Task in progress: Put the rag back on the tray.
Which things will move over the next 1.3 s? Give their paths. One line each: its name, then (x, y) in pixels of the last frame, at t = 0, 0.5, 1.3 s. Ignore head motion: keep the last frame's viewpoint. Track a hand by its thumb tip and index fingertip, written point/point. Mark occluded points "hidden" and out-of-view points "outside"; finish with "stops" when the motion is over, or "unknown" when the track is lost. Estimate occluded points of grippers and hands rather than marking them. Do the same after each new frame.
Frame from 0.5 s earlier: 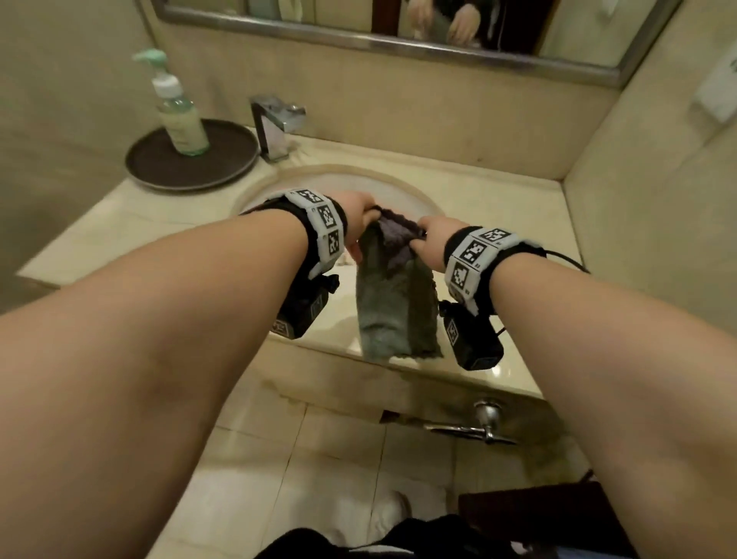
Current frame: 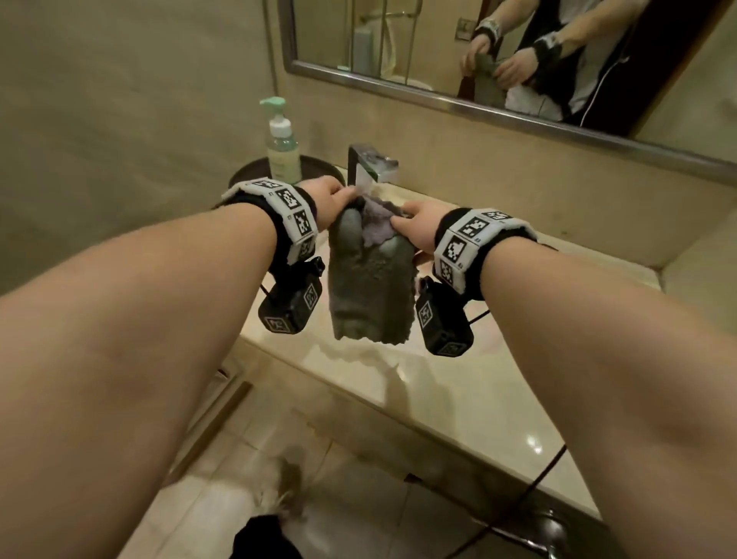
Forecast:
dark gray-green rag: (371, 271) (279, 183) (273, 186)
left hand: (356, 185)/(341, 200) (268, 151)/(274, 130) (255, 158)/(270, 156)
right hand: (386, 220)/(391, 224) (263, 158)/(306, 140) (288, 167)/(295, 166)

